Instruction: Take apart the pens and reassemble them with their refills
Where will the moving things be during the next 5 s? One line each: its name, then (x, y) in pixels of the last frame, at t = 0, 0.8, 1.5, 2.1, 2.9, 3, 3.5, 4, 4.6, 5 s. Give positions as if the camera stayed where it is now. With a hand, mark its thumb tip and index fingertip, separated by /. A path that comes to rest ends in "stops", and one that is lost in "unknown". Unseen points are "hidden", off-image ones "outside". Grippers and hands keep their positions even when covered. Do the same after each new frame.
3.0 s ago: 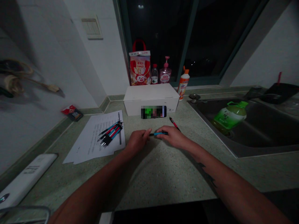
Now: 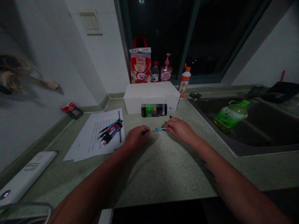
black pen grip section: (145, 132) (149, 133) (152, 134) (156, 128) (156, 131) (159, 130) (157, 141) (160, 133) (159, 131) (158, 130)
thin white pen refill: (160, 129) (166, 133) (162, 134) (159, 135) stops
left hand: (149, 132)/(150, 132) (151, 134)/(152, 134) (157, 134)/(158, 131) (152, 129)/(151, 129) (153, 131)/(153, 131) (153, 130)/(153, 130) (145, 134)/(148, 135) (153, 133)/(153, 133) stops
right hand: (166, 128)/(164, 129) (176, 133)/(173, 135) (157, 135)/(156, 135) (159, 130)/(158, 129) (157, 130)/(157, 135) (157, 131)/(157, 131) (157, 145)/(156, 141) (157, 135)/(158, 133) (156, 134)/(156, 130) (156, 132)/(157, 130)

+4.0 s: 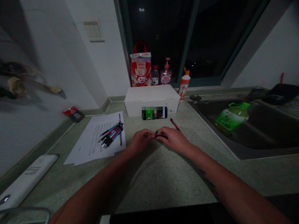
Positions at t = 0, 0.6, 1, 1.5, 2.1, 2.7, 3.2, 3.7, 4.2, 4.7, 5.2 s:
blue pen barrel: (157, 132) (157, 132) (157, 132) (157, 132) (157, 132) (157, 132) (157, 132) (157, 132) (164, 131) (163, 134) (163, 130)
black pen grip section: (160, 136) (160, 134) (159, 133) (157, 132) (159, 133) (161, 144) stops
left hand: (154, 136)/(154, 136) (155, 135)/(154, 135) (153, 134)/(153, 134) (153, 134)/(153, 133) (153, 134)/(153, 133) (155, 144)/(156, 144) (152, 136)/(152, 138) (153, 138)/(155, 140) (159, 136)/(160, 135) (154, 134)/(155, 136) (152, 130)/(152, 130)
right hand: (158, 138)/(159, 136) (157, 137)/(156, 133) (157, 135)/(157, 132) (158, 133)/(159, 135) (158, 134)/(157, 134) (165, 138)/(165, 138) (166, 137)/(166, 139) (162, 138)/(162, 139) (164, 133)/(162, 132) (166, 134)/(164, 134) (162, 132)/(161, 131)

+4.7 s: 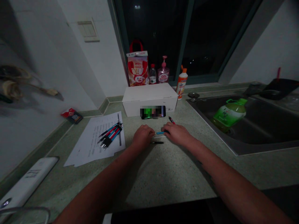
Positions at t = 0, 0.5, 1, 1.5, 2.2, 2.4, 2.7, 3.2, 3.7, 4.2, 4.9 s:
blue pen barrel: (161, 133) (160, 129) (164, 123) (162, 126) hidden hidden hidden hidden (157, 131) (157, 132) (157, 135)
black pen grip section: (158, 142) (158, 142) (158, 142) (158, 142) (158, 142) (160, 142) (146, 127) (142, 125) (149, 132) (148, 131) (148, 134)
thin white pen refill: (158, 137) (158, 137) (158, 134) (152, 127) (152, 127) (152, 126) (152, 126) (152, 125) hidden hidden hidden
left hand: (153, 133)/(154, 135) (151, 129)/(151, 129) (150, 134)/(150, 135) (144, 128)/(145, 130) (151, 130)/(150, 124) (159, 143)/(160, 138) (147, 129)/(148, 127) (142, 126)/(144, 124) (149, 132)/(151, 132) (149, 133)/(151, 132) (151, 137)/(153, 136)
right hand: (165, 133)/(163, 132) (161, 131)/(160, 130) (166, 125)/(163, 124) (167, 127)/(160, 125) (165, 131)/(154, 125) (169, 128)/(158, 122) (169, 127)/(158, 122) (168, 129)/(157, 125) (160, 132)/(155, 131) (159, 133)/(155, 133) (159, 136)/(154, 137)

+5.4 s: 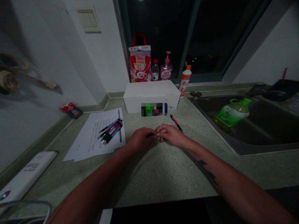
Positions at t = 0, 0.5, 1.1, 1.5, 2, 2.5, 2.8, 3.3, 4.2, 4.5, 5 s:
blue pen barrel: (158, 134) (158, 128) (159, 129) (159, 130) (160, 127) (159, 130) (159, 130) (158, 130) (160, 130) (161, 128) (161, 127)
black pen grip section: (150, 134) (146, 130) (148, 130) (148, 131) (147, 130) (147, 130) (146, 129) (146, 129) (150, 131) (153, 129) (151, 128)
left hand: (155, 136)/(158, 136) (151, 131)/(152, 130) (151, 131)/(153, 132) (153, 132)/(154, 133) (152, 129)/(152, 131) (154, 132)/(152, 130) (152, 130)/(150, 129) (151, 131)/(151, 129) (154, 133)/(152, 126) (150, 127)/(149, 126) (150, 127)/(148, 126)
right hand: (157, 134)/(157, 133) (161, 130)/(159, 128) (159, 131)/(157, 128) (159, 130)/(157, 130) (161, 129)/(159, 127) (159, 132)/(155, 131) (158, 132)/(156, 130) (159, 131)/(157, 130) (159, 131)/(157, 132) (160, 130)/(158, 130) (161, 129)/(159, 129)

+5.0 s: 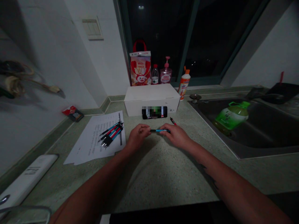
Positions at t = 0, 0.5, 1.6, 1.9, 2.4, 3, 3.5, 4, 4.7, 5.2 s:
blue pen barrel: (162, 131) (162, 131) (163, 129) (164, 129) (168, 125) (178, 122) (179, 124) (178, 124) (179, 126) (179, 126)
black pen grip section: (152, 131) (153, 132) (158, 136) (159, 137) (165, 134) hidden hidden hidden (184, 133) (184, 133)
blue pen barrel: hidden hidden hidden hidden hidden (115, 134) hidden hidden (155, 135) (157, 129)
black pen grip section: hidden hidden hidden hidden hidden (108, 143) hidden hidden (150, 138) (146, 130)
left hand: (150, 130)/(149, 130) (151, 131)/(150, 130) (159, 141)/(156, 139) (160, 142)/(156, 139) (157, 136)/(155, 134) (154, 134)/(154, 132) (134, 126)/(132, 124) (120, 128)/(121, 130) (155, 138)/(155, 134) (148, 130)/(150, 130)
right hand: (161, 132)/(160, 132) (161, 133)/(160, 133) (165, 121)/(165, 114) (165, 122)/(163, 116) (164, 123)/(163, 119) (175, 124)/(178, 122) (177, 127)/(178, 124) (177, 128)/(179, 126) (157, 136)/(155, 135) (162, 130)/(159, 131)

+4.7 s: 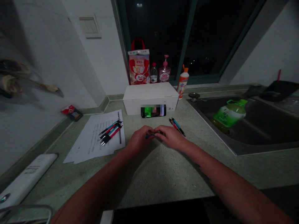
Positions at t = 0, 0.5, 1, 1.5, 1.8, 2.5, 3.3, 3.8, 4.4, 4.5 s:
blue pen barrel: (154, 133) (155, 128) (160, 131) (160, 131) (160, 132) (159, 133) (162, 132) (160, 130) stops
black pen grip section: (149, 136) (145, 128) (150, 133) (148, 130) (148, 131) (148, 134) (142, 132) (143, 131) stops
thin white pen refill: hidden hidden hidden hidden hidden hidden (149, 129) (150, 128) (155, 130) (158, 128)
left hand: (153, 136)/(153, 132) (147, 128)/(148, 128) (148, 127)/(149, 131) (151, 132)/(150, 130) (152, 133)/(152, 131) (152, 134)/(153, 135) (142, 132)/(144, 132) (143, 131)/(145, 131) (150, 134)/(152, 132) (148, 133)/(150, 129)
right hand: (155, 134)/(153, 133) (160, 128)/(158, 129) (157, 133)/(155, 132) (158, 133)/(157, 131) (157, 135)/(155, 132) (157, 135)/(156, 134) (166, 130)/(160, 131) (160, 131)/(159, 129) (160, 130)/(159, 131) (164, 127)/(163, 129)

